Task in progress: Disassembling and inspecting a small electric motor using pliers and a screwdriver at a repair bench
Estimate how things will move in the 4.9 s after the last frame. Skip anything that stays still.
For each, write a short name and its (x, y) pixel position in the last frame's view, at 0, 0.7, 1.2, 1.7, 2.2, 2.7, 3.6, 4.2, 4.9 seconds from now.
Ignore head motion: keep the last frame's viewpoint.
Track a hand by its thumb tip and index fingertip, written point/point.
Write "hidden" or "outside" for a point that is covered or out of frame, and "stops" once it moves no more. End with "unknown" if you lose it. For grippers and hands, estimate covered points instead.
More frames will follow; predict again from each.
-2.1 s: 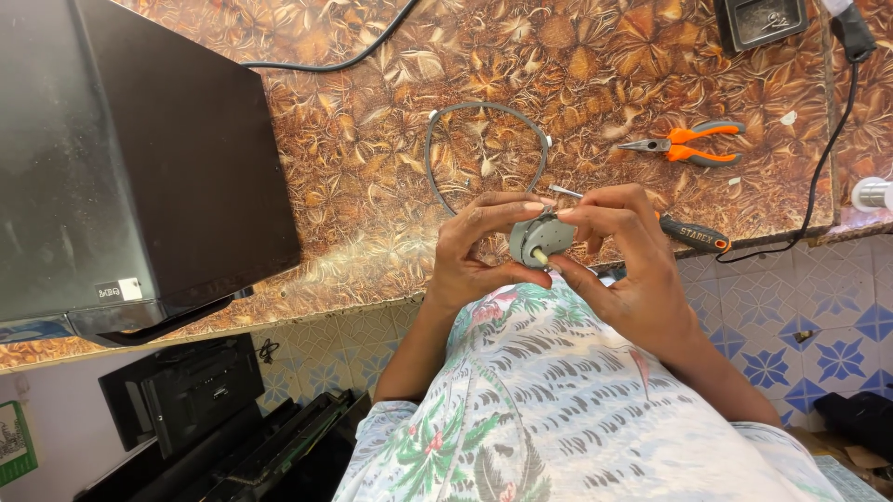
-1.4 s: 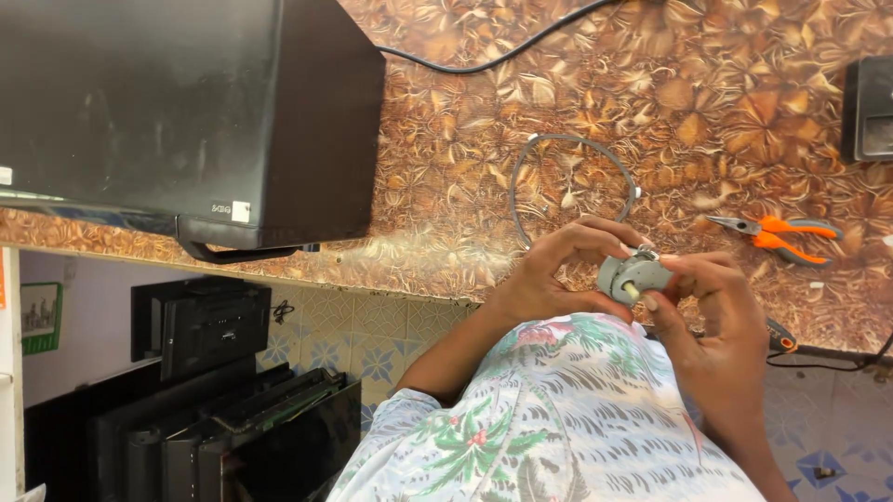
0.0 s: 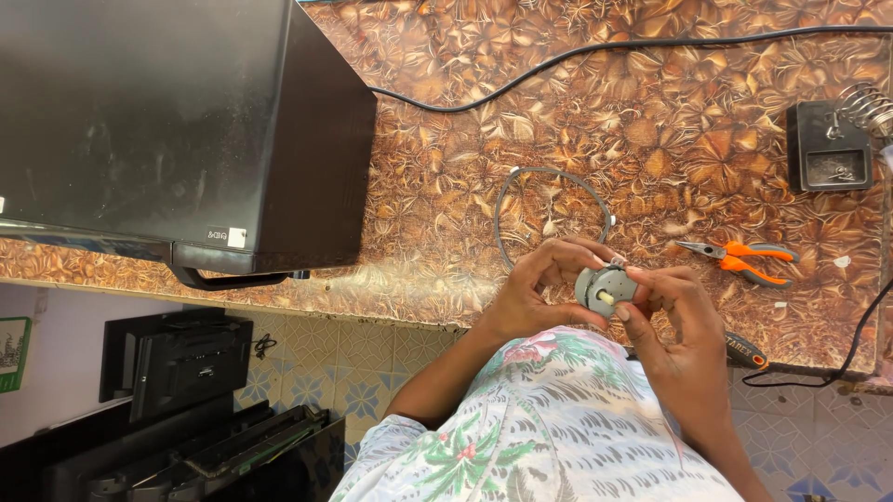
small round grey motor body: (606, 287) (607, 288) (609, 289) (614, 288) (605, 284) (610, 289) (611, 297) (616, 295) (611, 315)
grey metal motor cover plate: (611, 291) (613, 292) (615, 292) (620, 292) (610, 288) (615, 293) (616, 300) (621, 298) (619, 318)
left hand: (600, 329)/(597, 267) (603, 328)/(599, 266) (604, 328)/(601, 267) (609, 327)/(605, 265) (602, 318)/(593, 255) (601, 324)/(598, 261) (601, 335)/(594, 272) (602, 333)/(597, 270) (598, 362)/(606, 285)
right hand: (624, 306)/(630, 275) (625, 307)/(630, 274) (629, 305)/(635, 277) (636, 303)/(640, 277) (618, 315)/(637, 262) (617, 322)/(639, 266) (617, 329)/(643, 275) (619, 323)/(648, 271) (612, 341)/(640, 290)

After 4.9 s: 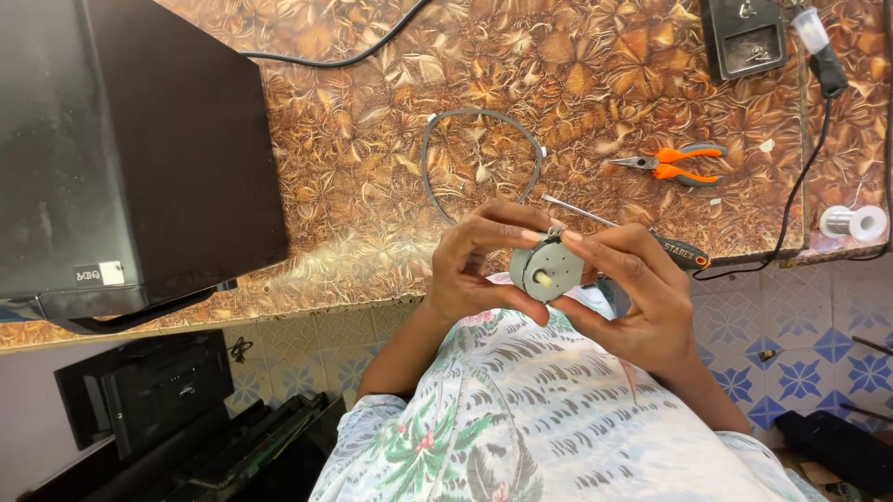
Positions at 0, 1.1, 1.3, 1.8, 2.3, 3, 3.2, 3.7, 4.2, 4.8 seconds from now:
small round grey motor body: (544, 269) (546, 266) (545, 266) (544, 261) (544, 256) (546, 261) (548, 264) (551, 256) (554, 254) (558, 245)
grey metal motor cover plate: (553, 271) (554, 267) (554, 266) (553, 261) (552, 256) (553, 263) (555, 265) (559, 258) (563, 256) (567, 246)
left hand: (539, 323)/(531, 240) (540, 315)/(533, 236) (541, 314)/(534, 235) (538, 311)/(532, 233) (538, 303)/(531, 224) (538, 308)/(533, 233) (538, 310)/(535, 237) (542, 306)/(548, 222) (539, 285)/(546, 217) (546, 275)/(551, 208)
right hand: (552, 293)/(569, 235) (557, 287)/(571, 232) (557, 287)/(574, 232) (554, 282)/(568, 225) (553, 278)/(568, 222) (557, 283)/(570, 231) (560, 287)/(575, 233) (562, 283)/(579, 223) (565, 285)/(581, 225) (572, 277)/(598, 215)

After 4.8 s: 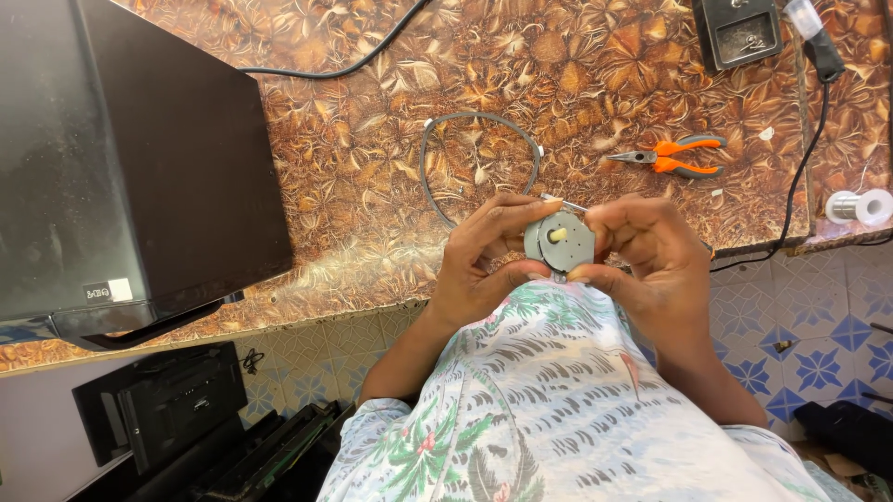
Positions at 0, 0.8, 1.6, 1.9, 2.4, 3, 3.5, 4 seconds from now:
small round grey motor body: (557, 241) (548, 242) (546, 239) (547, 240) (546, 239) (546, 240) (549, 246) (555, 265)
grey metal motor cover plate: (567, 241) (554, 237) (553, 235) (554, 238) (553, 238) (553, 239) (558, 245) (563, 266)
left hand: (546, 271)/(548, 205) (521, 267)/(522, 205) (524, 263)/(526, 204) (531, 266)/(528, 203) (534, 272)/(531, 204) (534, 274)/(529, 205) (534, 282)/(531, 213) (545, 303)/(545, 227)
right hand: (573, 273)/(596, 209) (571, 260)/(574, 229) (575, 259)/(575, 230) (577, 261)/(578, 233) (576, 260)/(580, 234) (573, 265)/(573, 238) (572, 273)/(574, 248) (572, 296)/(575, 268)

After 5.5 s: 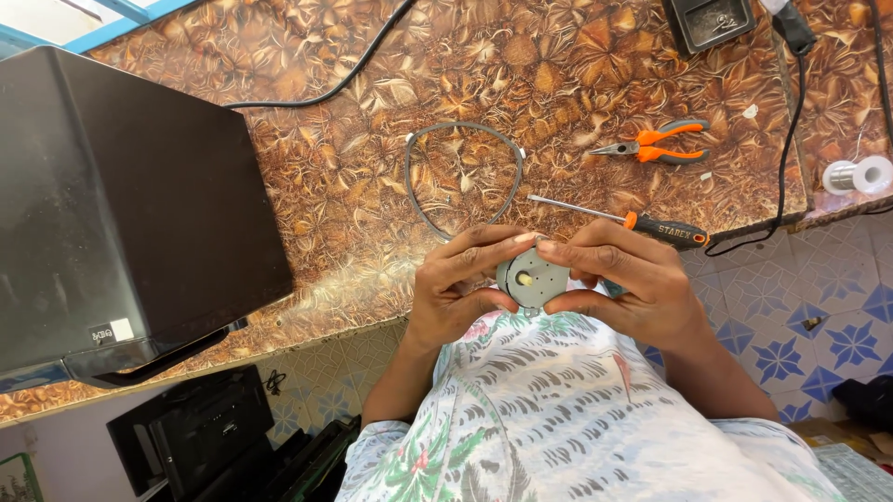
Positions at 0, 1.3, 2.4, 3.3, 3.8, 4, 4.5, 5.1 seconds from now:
small round grey motor body: (530, 276) (513, 253) (517, 238) (508, 231) (529, 213) (526, 217) (541, 239) (552, 239)
grey metal motor cover plate: (537, 278) (516, 254) (522, 242) (513, 235) (532, 205) (531, 207) (545, 228) (555, 228)
left hand: (513, 305)/(521, 240) (478, 251)/(510, 201) (490, 252)/(514, 189) (484, 239)/(500, 180) (496, 204)/(531, 159) (492, 206)/(539, 169) (500, 233)/(549, 188) (514, 231)/(553, 186)
right hand: (539, 302)/(546, 250) (518, 272)/(525, 228) (524, 264)/(544, 216) (515, 256)/(530, 210) (531, 232)/(542, 178) (539, 236)/(544, 187) (568, 264)/(559, 198) (583, 269)/(558, 187)

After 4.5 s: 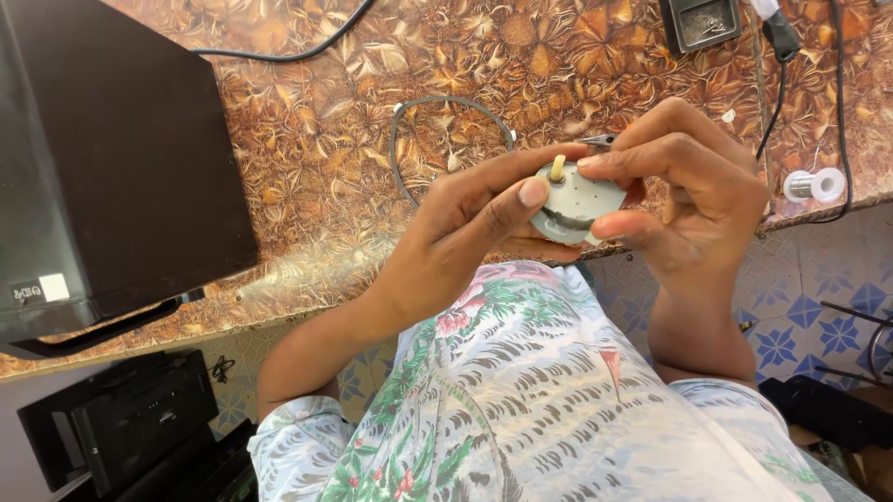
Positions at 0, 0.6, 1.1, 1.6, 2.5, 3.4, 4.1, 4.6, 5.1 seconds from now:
small round grey motor body: (575, 205) (586, 206) (591, 201) (598, 203) (582, 198) (575, 191) (559, 175) (558, 157) (559, 161)
grey metal motor cover plate: (580, 194) (591, 194) (596, 189) (604, 192) (589, 194) (574, 194) (556, 179) (556, 159) (556, 164)
left hand: (540, 192)/(584, 153) (552, 193)/(585, 153) (556, 190)/(590, 149) (566, 192)/(600, 146) (566, 192)/(594, 132) (561, 215)/(574, 139) (533, 190)/(542, 116) (522, 173)/(528, 113) (540, 176)/(548, 106)
right hand: (607, 230)/(590, 166) (625, 235)/(594, 153) (627, 230)/(592, 142) (640, 235)/(602, 153) (594, 232)/(586, 171) (589, 226)/(593, 136) (577, 210)/(592, 126) (584, 190)/(595, 116) (596, 190)/(592, 131)

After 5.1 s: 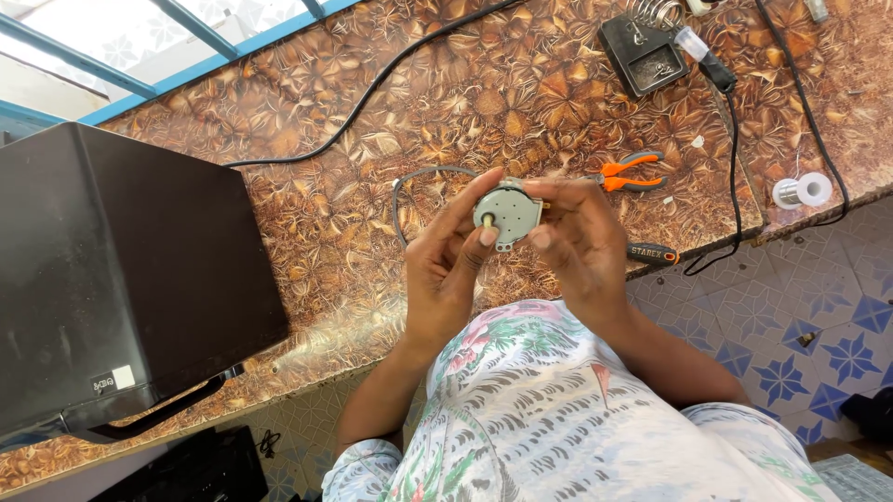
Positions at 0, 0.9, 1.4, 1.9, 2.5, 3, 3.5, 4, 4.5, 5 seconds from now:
small round grey motor body: (507, 213) (511, 217) (522, 199) (511, 212) (519, 221) (493, 221) (498, 227) (499, 229) (494, 230) (475, 247)
grey metal motor cover plate: (505, 216) (514, 232) (529, 210) (517, 222) (524, 231) (498, 231) (503, 231) (505, 229) (494, 227) (535, 180)
left hand: (491, 229)/(488, 173) (509, 239)/(499, 158) (518, 218)/(510, 171) (510, 230)/(506, 192) (516, 240)/(507, 199) (484, 225)/(473, 200) (475, 231)/(470, 215) (472, 231)/(473, 218) (468, 230)/(470, 218) (446, 236)/(474, 221)
right hand: (542, 232)/(534, 185) (520, 228)/(501, 204) (542, 211)/(516, 179) (535, 226)/(498, 187) (545, 227)/(508, 192) (484, 267)/(503, 196) (491, 260)/(501, 197) (492, 256)/(500, 203) (494, 232)/(492, 197) (547, 169)/(544, 160)

